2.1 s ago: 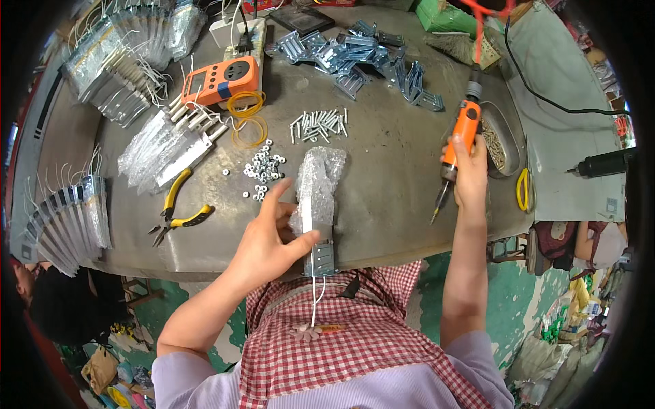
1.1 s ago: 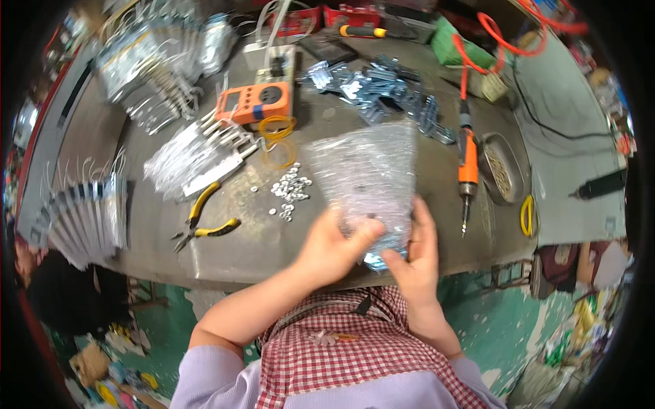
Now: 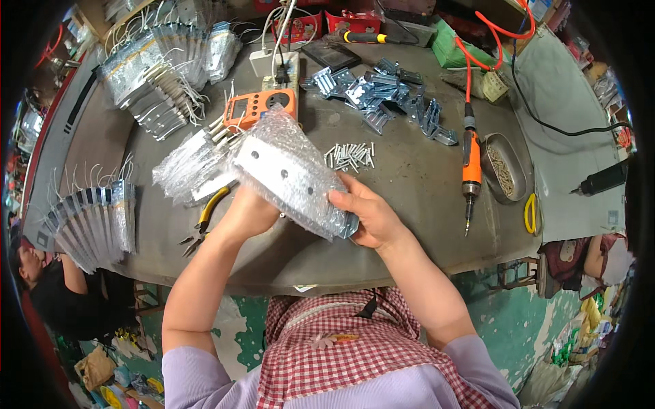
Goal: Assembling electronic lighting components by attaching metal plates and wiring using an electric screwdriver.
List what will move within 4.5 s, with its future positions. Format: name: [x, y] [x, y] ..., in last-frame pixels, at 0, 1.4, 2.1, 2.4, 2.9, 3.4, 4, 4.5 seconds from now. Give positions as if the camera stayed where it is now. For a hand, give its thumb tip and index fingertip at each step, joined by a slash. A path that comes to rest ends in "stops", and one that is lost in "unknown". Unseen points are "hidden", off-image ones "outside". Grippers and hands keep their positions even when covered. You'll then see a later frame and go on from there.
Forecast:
bubble-wrapped wired lighting component: [294, 179] [198, 187] [117, 218] stops
bubble-wrapped wired lighting component: hidden hidden [191, 153] [197, 152] [179, 151] [306, 277] [344, 276] [334, 277]
ribbed metal plate: hidden hidden hidden [382, 115] [390, 218] [397, 213] [346, 240] [343, 226]
left hand: [300, 191]/[304, 174] [212, 213]/[185, 185] [131, 238]/[116, 245] [170, 174]/[166, 159] [148, 149]/[150, 152] [317, 276]/[318, 232] [346, 254]/[360, 250] [335, 249]/[349, 245]
right hand: [335, 196]/[318, 179] [364, 152]/[358, 138] [384, 127]/[385, 118] [398, 127]/[385, 111] [390, 227]/[389, 208] [328, 269]/[319, 253] [357, 231]/[363, 223] [356, 219]/[359, 214]

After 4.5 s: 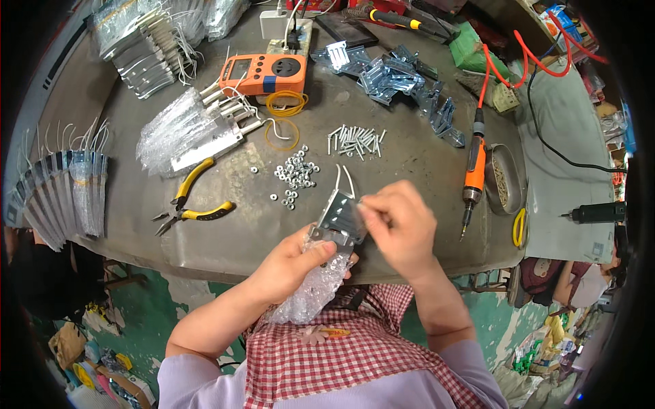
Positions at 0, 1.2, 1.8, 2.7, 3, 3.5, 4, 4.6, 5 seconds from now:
bubble-wrapped wired lighting component: [320, 268] [303, 260] [299, 247] [428, 188] [429, 188] [422, 228] [385, 262] [370, 278] [345, 287]
ribbed metal plate: [343, 217] [314, 215] [300, 191] [449, 136] [450, 137] [434, 173] [384, 208] [367, 218] [359, 233]
ribbed metal plate: hidden hidden hidden hidden [373, 88] [349, 224] [338, 219] [350, 224] [349, 232]
left hand: [332, 242]/[345, 238] [306, 236]/[319, 223] [293, 209]/[311, 203] [411, 111]/[413, 89] [382, 103]/[388, 84] [353, 239]/[372, 213] [329, 221]/[333, 197] [334, 224]/[343, 201] [357, 264]/[340, 254]
right hand: [359, 212]/[364, 207] [328, 228]/[342, 217] [348, 179]/[345, 166] [445, 184]/[454, 143] [450, 187]/[454, 148] [440, 230]/[442, 185] [398, 274]/[393, 222] [387, 290]/[372, 230] [338, 300]/[371, 246]

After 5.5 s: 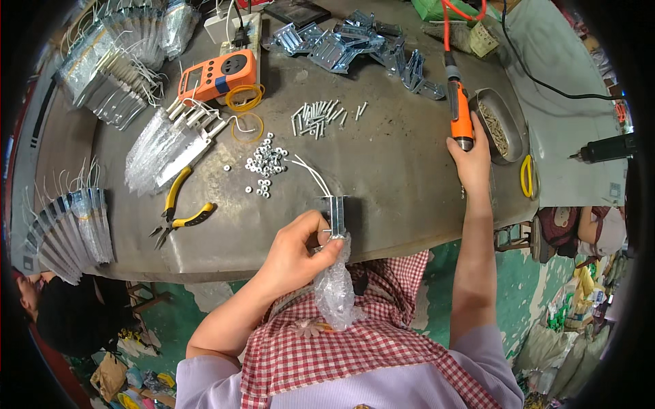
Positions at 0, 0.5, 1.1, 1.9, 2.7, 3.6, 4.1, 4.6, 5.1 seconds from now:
orange electric screwdriver: [461, 118] [452, 219] [449, 222] [447, 226] [444, 223] stops
ribbed metal plate: [341, 216] [335, 221] [329, 223] [326, 224] [334, 220] stops
ribbed metal plate: [334, 216] [327, 221] [321, 223] [318, 224] [326, 220] stops
long silver screw: [330, 231] [326, 235] [341, 234] [339, 234] [338, 234] [340, 237] [337, 237] [342, 238] [344, 237]
left hand: [338, 246]/[321, 244] [334, 252]/[318, 247] [329, 252]/[315, 247] [328, 256]/[313, 245] [265, 188]/[268, 177] [314, 245]/[314, 234] [319, 247]/[314, 231] [316, 249]/[311, 240] [339, 262]/[313, 244]
right hand: [452, 138]/[474, 115] [463, 228]/[456, 191] [464, 217]/[454, 193] [464, 229]/[455, 199] [461, 223]/[451, 195] [458, 222]/[444, 196] [460, 222]/[447, 195] [455, 222]/[445, 197] [454, 223]/[445, 199]

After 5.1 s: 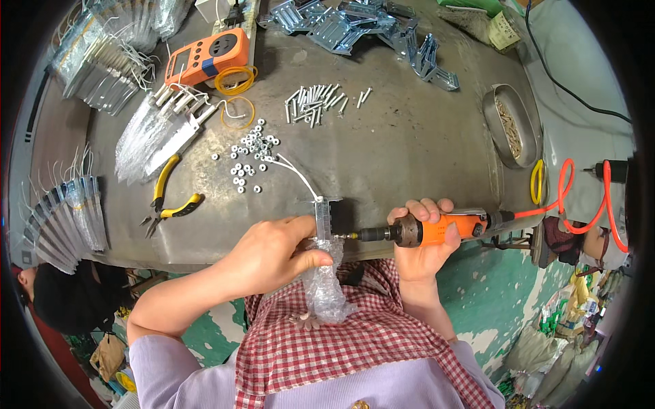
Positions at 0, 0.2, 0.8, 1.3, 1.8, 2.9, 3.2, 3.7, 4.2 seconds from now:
bubble-wrapped wired lighting component: [324, 264] [323, 264] [319, 266] [315, 265] [328, 192] stops
ribbed metal plate: [327, 219] [325, 219] [319, 219] [305, 219] [336, 244] [332, 244] [328, 245] stops
ribbed metal plate: [319, 219] [316, 219] [308, 220] [318, 231] [328, 243] [324, 244] [320, 244] [324, 250] [321, 250]
right hand: [457, 230]/[449, 202] [458, 228]/[451, 202] [460, 235]/[454, 199] [446, 236]/[443, 199] [467, 230]/[463, 197] [464, 229]/[454, 197] [462, 232]/[453, 203] [460, 234]/[452, 205] [463, 225]/[450, 196]

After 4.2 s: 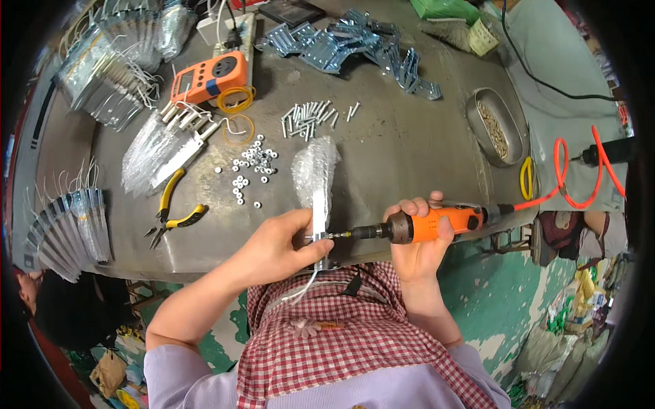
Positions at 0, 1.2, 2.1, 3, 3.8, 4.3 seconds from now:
orange electric screwdriver: [436, 224] [444, 125] stops
bubble-wrapped wired lighting component: [319, 199] [322, 170] [342, 177] [344, 124] [279, 276] [234, 193]
yellow rubber band: [237, 130] [237, 130] [235, 161] [331, 241] [308, 273] [222, 203]
left hand: [329, 248]/[315, 237] [306, 256]/[299, 240] [248, 161]/[246, 156] [297, 319]/[342, 288] [235, 319]/[289, 274] [240, 214]/[225, 163]
right hand: [452, 219]/[438, 194] [339, 236]/[369, 170] [375, 210]/[378, 183] [374, 173]/[361, 147] [329, 284]/[315, 254] [303, 162]/[293, 140]

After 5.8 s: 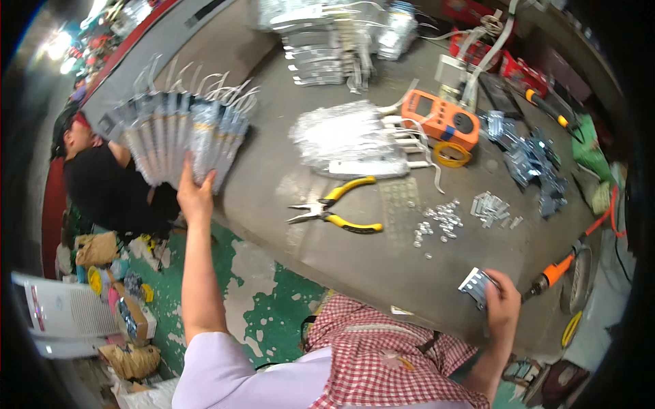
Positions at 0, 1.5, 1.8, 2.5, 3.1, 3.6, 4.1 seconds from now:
bubble-wrapped wired lighting component: [205, 138] [234, 154] stops
bubble-wrapped wired lighting component: [338, 115] [417, 295] [410, 296] [397, 335] [404, 329] [403, 287] [412, 304]
ribbed metal plate: [476, 286] [489, 298] hidden hidden hidden hidden hidden
ribbed metal plate: [476, 286] [487, 297] [487, 297] [480, 309] [451, 310] [453, 252] [467, 283]
long silver screw: hidden hidden hidden hidden hidden [488, 249] [470, 286]
left hand: [212, 174]/[187, 157] [424, 301]/[423, 292] [400, 297]/[403, 292] [439, 321]/[440, 315] [436, 310]/[443, 316] [439, 257]/[450, 260] [452, 288]/[459, 276]
right hand: [490, 285]/[487, 273] [432, 315]/[440, 299] [424, 315]/[435, 295] [487, 302]/[492, 299] [465, 305]/[470, 301] [493, 259]/[494, 252] [467, 284]/[484, 266]

